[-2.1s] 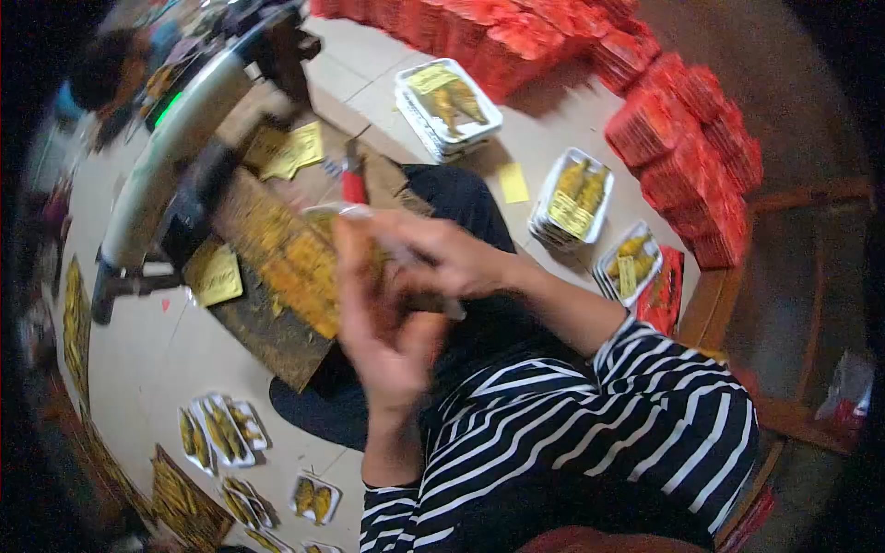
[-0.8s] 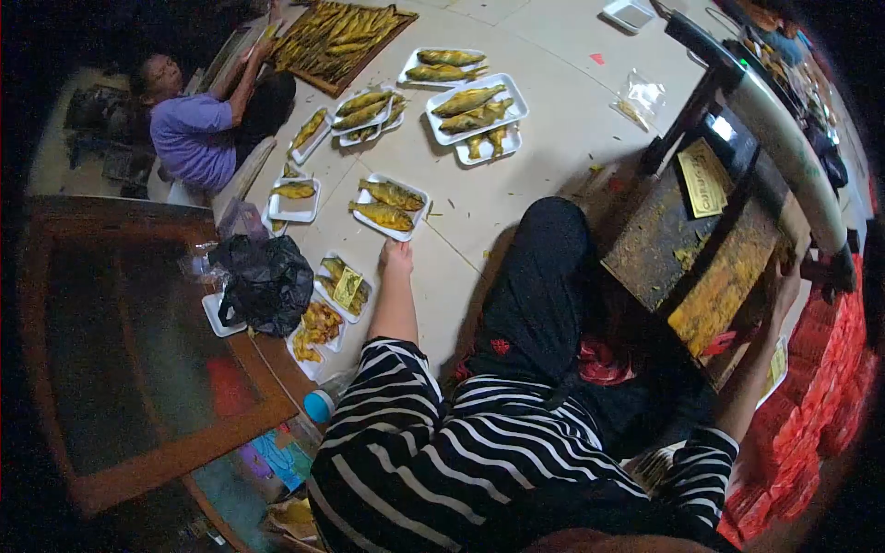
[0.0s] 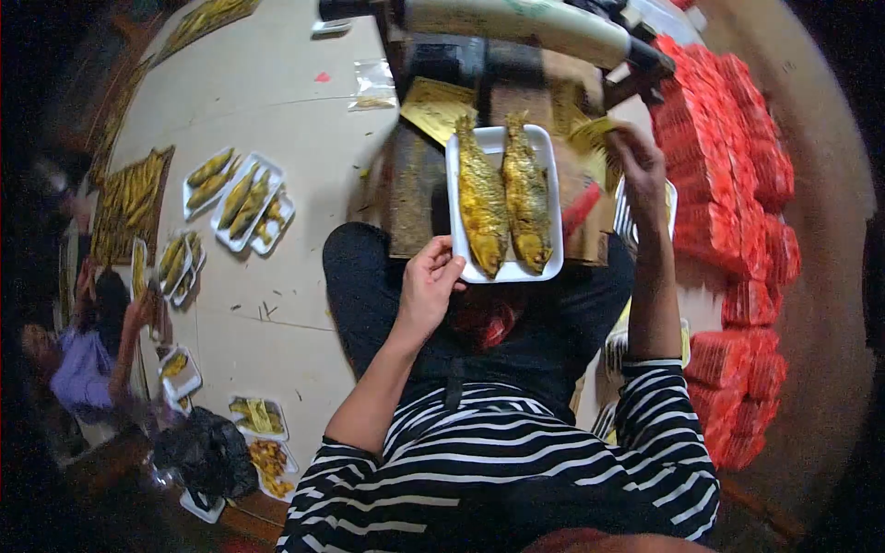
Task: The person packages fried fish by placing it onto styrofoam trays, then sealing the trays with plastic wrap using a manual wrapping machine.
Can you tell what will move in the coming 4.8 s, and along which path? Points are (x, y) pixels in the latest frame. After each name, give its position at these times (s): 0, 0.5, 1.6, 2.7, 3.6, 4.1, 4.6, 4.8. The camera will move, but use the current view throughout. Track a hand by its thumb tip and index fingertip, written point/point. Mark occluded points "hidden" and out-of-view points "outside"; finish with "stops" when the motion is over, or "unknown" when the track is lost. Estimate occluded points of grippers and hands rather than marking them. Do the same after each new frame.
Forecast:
foam tray with two fish: (503, 202) (520, 216) (520, 216) (520, 237) (521, 227) (485, 268) (507, 239) (507, 248)
yellow paper label: (592, 134) (538, 253) (538, 253) (535, 275) (531, 278) hidden hidden hidden
red utility knife: (579, 212) (579, 212) (579, 212) (579, 212) (579, 212) (579, 212) (619, 190) (475, 165)
roll of plastic wrap: (512, 21) (512, 21) (542, 21) hidden (517, 23) stops
left hand: (461, 256)/(465, 247) (419, 104)/(429, 101) (456, 87)/(458, 80) (451, 289)/(460, 289) (512, 225)/(484, 157) (467, 190)/(472, 194) (460, 190)/(465, 191) (452, 191)/(460, 191)
right hand: (608, 142)/(604, 127) (588, 213)/(596, 195) (663, 96)/(637, 89) (559, 296)/(537, 290) (582, 199)/(577, 165) (567, 276)/(550, 281) (624, 185)/(619, 159) (500, 186)/(465, 161)

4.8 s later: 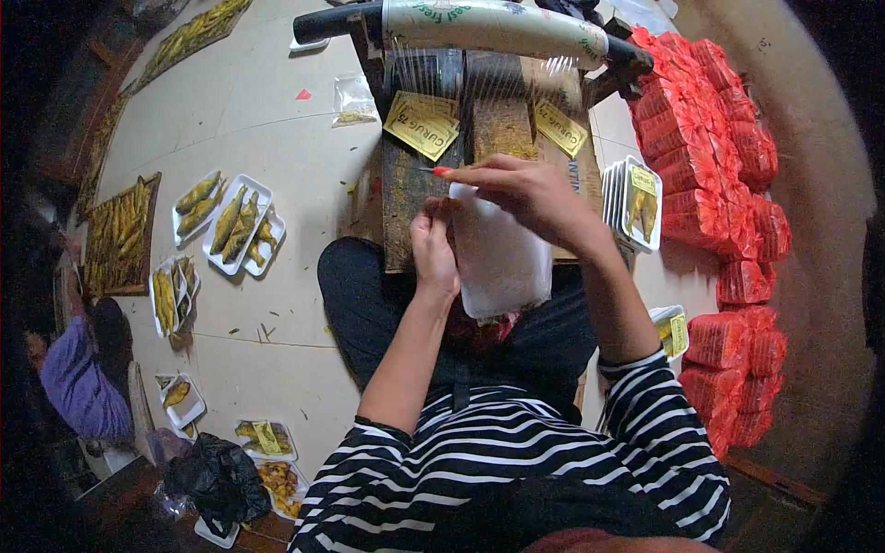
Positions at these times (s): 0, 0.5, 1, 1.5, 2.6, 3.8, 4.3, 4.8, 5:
foam tray with two fish: (501, 253) (500, 236) (500, 239) (596, 290) (670, 344) (672, 336) stops
yellow paper label: hidden hidden hidden (617, 285) (661, 357) (662, 349) stops
yellow paper label: hidden hidden hidden hidden hidden hidden (535, 100) (547, 110) (554, 116)
red utility knife: (463, 174) (564, 190) (565, 216) stops
left hand: (443, 202)/(450, 200) (427, 205)/(436, 206) (434, 202)/(440, 203) (593, 328)/(616, 306) (634, 345)/(642, 341) (628, 342)/(631, 348) (230, 263)/(235, 253) (181, 296)/(178, 304) (182, 293)/(179, 300)
right hand: (491, 193)/(455, 172) (583, 223)/(573, 197) (524, 187)/(524, 184) (627, 245)/(607, 241) (675, 359)/(670, 357) (699, 332)/(710, 330) (556, 121)/(561, 101) (549, 113)/(548, 95) (569, 133)/(571, 117)

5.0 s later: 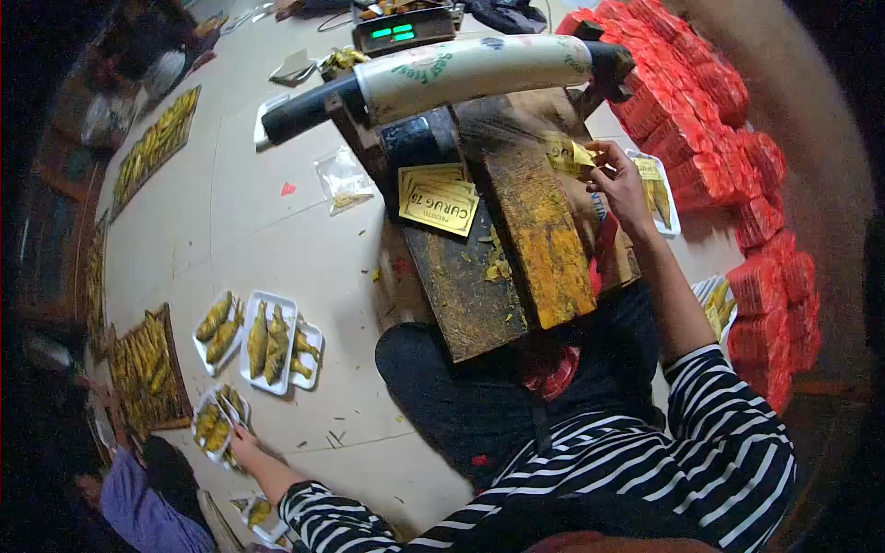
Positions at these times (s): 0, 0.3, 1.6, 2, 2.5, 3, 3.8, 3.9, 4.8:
foam tray with two fish: (212, 424) (213, 425) (557, 280) (557, 280) (557, 280) (566, 299) (575, 306) (586, 304) (564, 295)
yellow paper label: (570, 153) (583, 187) (584, 317) (584, 317) (584, 317) (596, 340) (590, 340) (605, 338) (593, 321)
roll of plastic wrap: (473, 72) (473, 72) (473, 72) (509, 71) stops
left hand: (235, 422)/(234, 429) (241, 429)/(238, 427) (425, 178)/(407, 166) (466, 169)/(474, 179) (562, 365)/(569, 368) (553, 369)/(554, 372) (551, 377)/(543, 364) (552, 386)/(543, 364) (479, 294)/(491, 271)
right hand: (589, 166)/(585, 148) (611, 179)/(614, 171) (616, 151)/(610, 133) (609, 100)/(597, 114) (633, 312)/(617, 323) (630, 320)/(600, 318) (622, 326)/(597, 328) (632, 324)/(607, 325) (614, 315)/(597, 320)

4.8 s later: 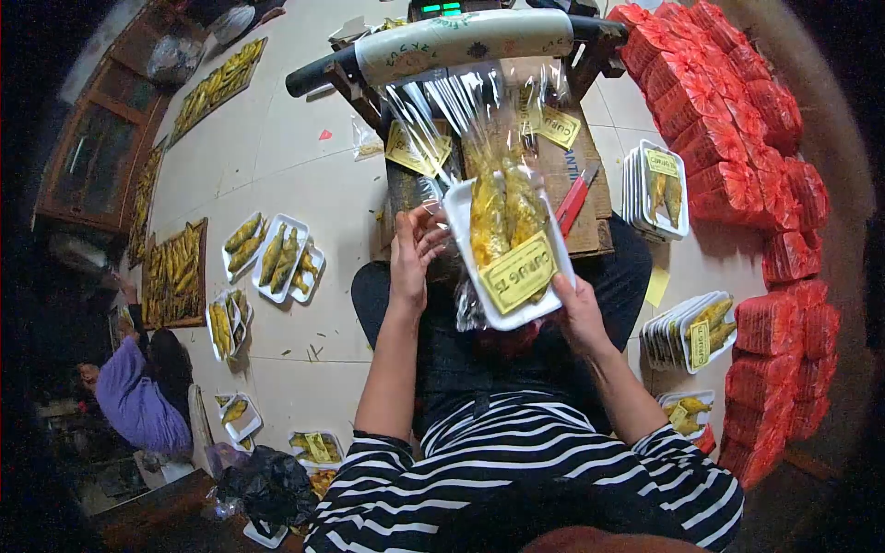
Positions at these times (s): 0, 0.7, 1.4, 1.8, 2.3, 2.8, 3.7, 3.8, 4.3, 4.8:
foam tray with two fish: (507, 246) (523, 274) (521, 265) (521, 263) (522, 261) (523, 258) (517, 257) (517, 257) (512, 293) (484, 280)
yellow paper label: (520, 271) (524, 303) (523, 288) (524, 286) (522, 285) (523, 281) (519, 288) (517, 288) (508, 330) (492, 314)
left hand: (398, 213)/(432, 206) (459, 318)/(470, 296) (487, 190)/(483, 192) (486, 197)/(473, 194) (492, 185)/(478, 182) (520, 183)/(508, 168) (474, 304)/(474, 287) (464, 298)/(471, 287) (481, 327)/(503, 318) (494, 297)/(439, 232)
right hand: (554, 277)/(539, 279) (564, 314)/(548, 316) (565, 301)/(549, 300) (562, 298)/(552, 296) (563, 295)/(547, 293) (562, 296)/(549, 293) (558, 298)/(541, 299) (558, 297)/(539, 298) (534, 325)/(522, 323) (527, 243)/(519, 214)

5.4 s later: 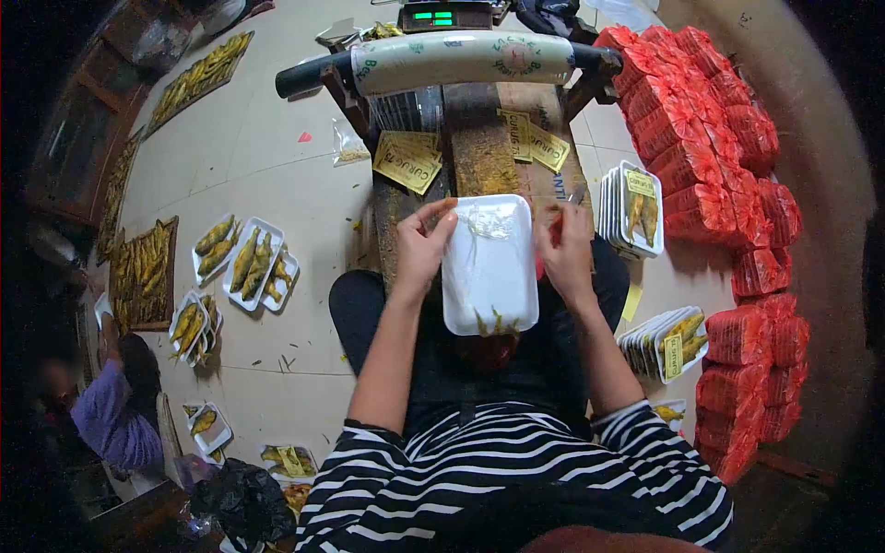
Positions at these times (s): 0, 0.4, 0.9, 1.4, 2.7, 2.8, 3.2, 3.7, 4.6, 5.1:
foam tray with two fish: (489, 264) (485, 265) (486, 266) (489, 258) (700, 343) stops
yellow paper label: hidden hidden hidden hidden (720, 347) (715, 341) (701, 336) stops
red utility knife: (541, 260) (602, 218) (601, 196) (540, 213) stops
red plastic bag: hidden hidden hidden hidden hidden hidden (690, 446) (659, 461) (654, 298) (651, 305)
left hand: (456, 217)/(456, 207) (437, 222)/(438, 228) (419, 229)/(425, 239) (423, 231)/(430, 227) (652, 348)/(652, 342) (652, 345)/(652, 338) (653, 341)/(654, 343) (654, 340)/(653, 339) (636, 349)/(635, 347) (581, 282)/(603, 282)
right hand: (541, 227)/(555, 210) (607, 224)/(605, 205) (609, 211)/(585, 195) (532, 207)/(530, 203) (687, 320)/(697, 323) (679, 317)/(692, 322) (731, 391)/(722, 391) (642, 460)/(647, 466) (721, 307)/(709, 282) (715, 332)/(704, 316)

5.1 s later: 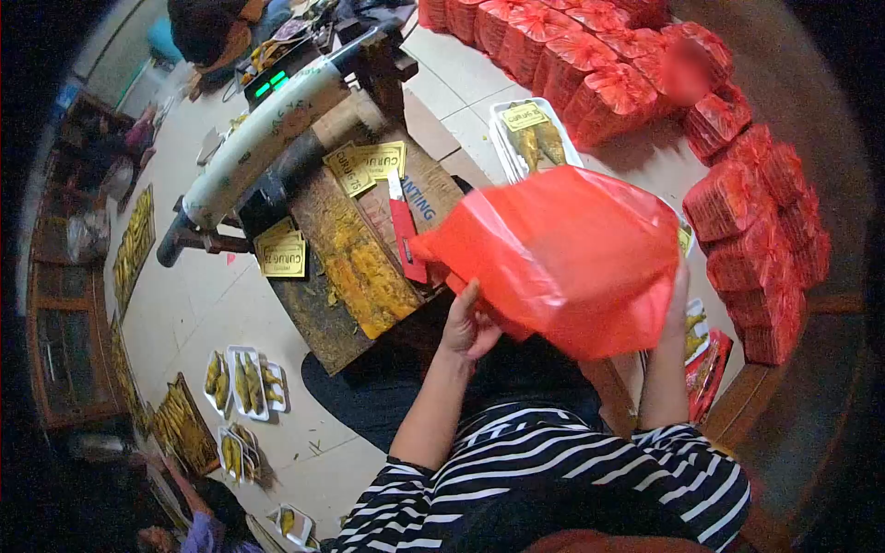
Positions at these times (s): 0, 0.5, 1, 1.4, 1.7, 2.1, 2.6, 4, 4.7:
foam tray with two fish: (683, 238) (683, 238) (683, 238) (683, 238) (683, 238) (683, 238) (683, 238) (322, 231) (327, 249)
yellow paper label: (683, 239) (683, 239) (683, 239) (683, 239) (683, 239) (683, 239) (683, 239) (388, 178) (386, 225)
red plastic bag: (560, 260) (545, 291) (522, 300) (539, 263) (415, 285) (426, 340) (390, 289) stops
stack of wrapped fish trays: (644, 266) (644, 266) (644, 266) (644, 266) (644, 266) (644, 266) (644, 266) (352, 217) (349, 263)
left hand: (458, 287)/(490, 267) (473, 312)/(503, 296) (500, 316)/(497, 303) (427, 367)/(373, 317) (389, 384)/(383, 355) (302, 364)/(292, 352) (286, 309)/(261, 288) (166, 265)/(235, 222) (391, 302)/(365, 191)
right hand: (671, 237)/(649, 224) (657, 240)/(653, 235) (511, 323)/(506, 315) (649, 193)/(610, 180) (478, 229)/(453, 206) (490, 309)/(461, 302) (526, 136)/(514, 131) (522, 201)/(494, 152) (446, 169)/(428, 183)

